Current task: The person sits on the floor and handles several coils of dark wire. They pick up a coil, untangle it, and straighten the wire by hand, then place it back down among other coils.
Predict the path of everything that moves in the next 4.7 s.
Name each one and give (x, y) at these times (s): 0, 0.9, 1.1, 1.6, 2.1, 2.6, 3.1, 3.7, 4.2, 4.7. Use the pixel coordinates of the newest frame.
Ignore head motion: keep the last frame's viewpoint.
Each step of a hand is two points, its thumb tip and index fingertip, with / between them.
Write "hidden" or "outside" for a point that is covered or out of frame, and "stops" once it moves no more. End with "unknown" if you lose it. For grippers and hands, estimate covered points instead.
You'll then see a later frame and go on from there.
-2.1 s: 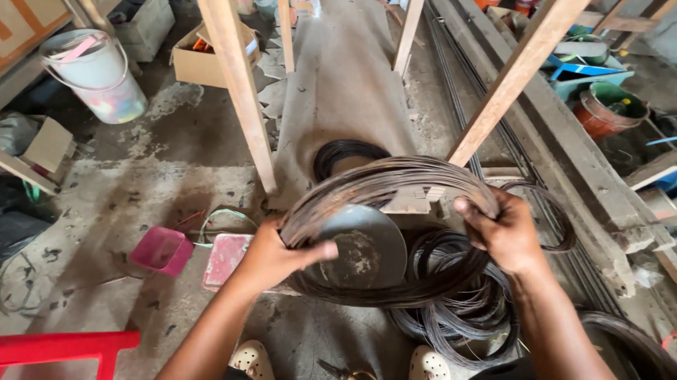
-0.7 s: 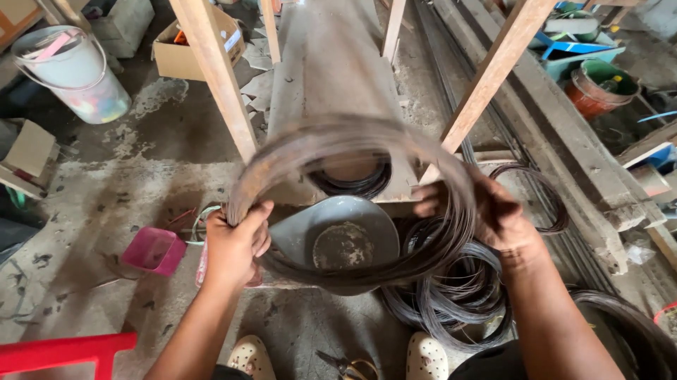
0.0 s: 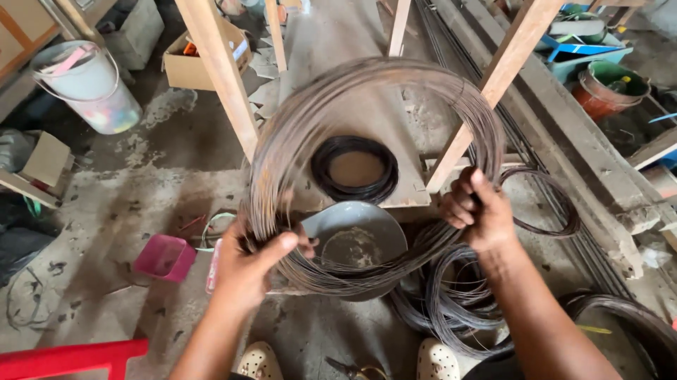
rusty brown wire coil: (372, 177) (368, 212) (368, 213) (361, 216) (385, 231) (519, 236) (654, 302) outside outside (634, 352)
left hand: (303, 235)/(293, 223) (301, 220)/(285, 241) (290, 217)/(279, 241) (287, 218)/(278, 240) (322, 220)/(302, 250) (431, 217)/(405, 245) (583, 257)/(561, 265) (580, 302)/(574, 319) (652, 313)/(599, 280) (548, 346)/(537, 328)
right hand: (477, 173)/(472, 195) (452, 181)/(456, 208) (437, 191)/(451, 214) (431, 191)/(443, 216) (462, 211)/(472, 218) (658, 266)/(672, 275) outside outside outside (576, 372)/(601, 363)

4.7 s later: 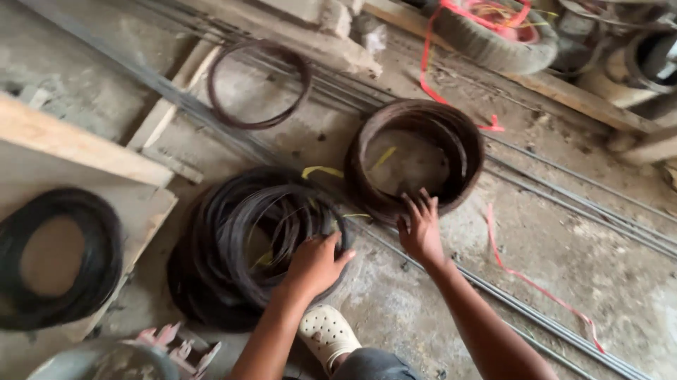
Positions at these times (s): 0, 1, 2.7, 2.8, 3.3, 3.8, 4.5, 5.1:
blue-grey wire coil: (286, 245) (293, 238) outside outside outside outside outside outside
left hand: (352, 253)/(339, 235) (256, 300)/(252, 301) outside unknown
right hand: (395, 218)/(402, 195) (324, 312)/(318, 288) unknown

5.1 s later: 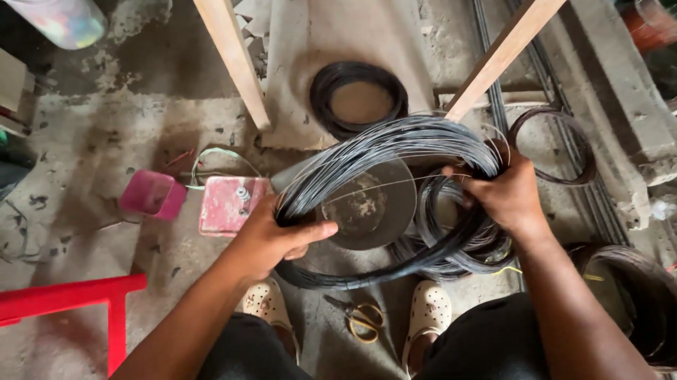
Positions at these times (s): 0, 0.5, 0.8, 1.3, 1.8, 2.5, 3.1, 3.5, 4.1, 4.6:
blue-grey wire coil: (389, 203) (374, 172) (374, 165) (387, 192) (390, 238) (373, 237) (341, 143) (318, 134) (313, 142) (248, 152)
left hand: (334, 230)/(312, 235) (292, 219)/(283, 229) (289, 188)/(270, 217) (186, 240)/(302, 208) (266, 243)/(308, 254) (332, 232)/(310, 244) (262, 215)/(255, 233) (218, 194)/(200, 224) (268, 213)/(252, 250) (251, 196)/(241, 234)
right hand: (445, 177)/(464, 158) (438, 187)/(446, 162) (455, 165)/(461, 167) (486, 159)/(482, 170) (490, 203)/(491, 193) (430, 191)/(441, 189) (475, 149)/(416, 155) (500, 142)/(423, 153) (436, 178)/(426, 171) (399, 310)/(400, 301)

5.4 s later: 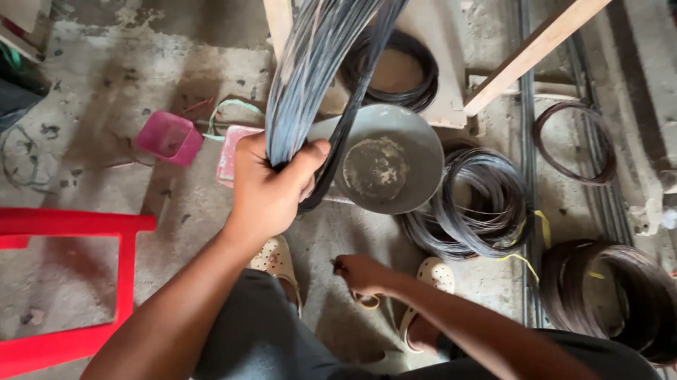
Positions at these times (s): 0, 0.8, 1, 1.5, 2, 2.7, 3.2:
blue-grey wire coil: (328, 90) (341, 83) (342, 82) (368, 75) (380, 81) (411, 108) (422, 121)
short thin tie wire: hidden (508, 175) (485, 143) (456, 115) (472, 89) hidden hidden
left hand: (322, 145)/(310, 181) (323, 142)/(298, 177) (327, 137)/(301, 167) (363, 116)/(348, 147) (386, 112)/(369, 147) (424, 135)/(398, 148) (435, 143)/(419, 139)
right hand: (337, 273)/(335, 273) (526, 168)/(497, 168) (503, 146)/(482, 144) (464, 109)/(449, 110) (481, 98)/(464, 102) (421, 128)/(410, 124) (425, 130)/(420, 132)

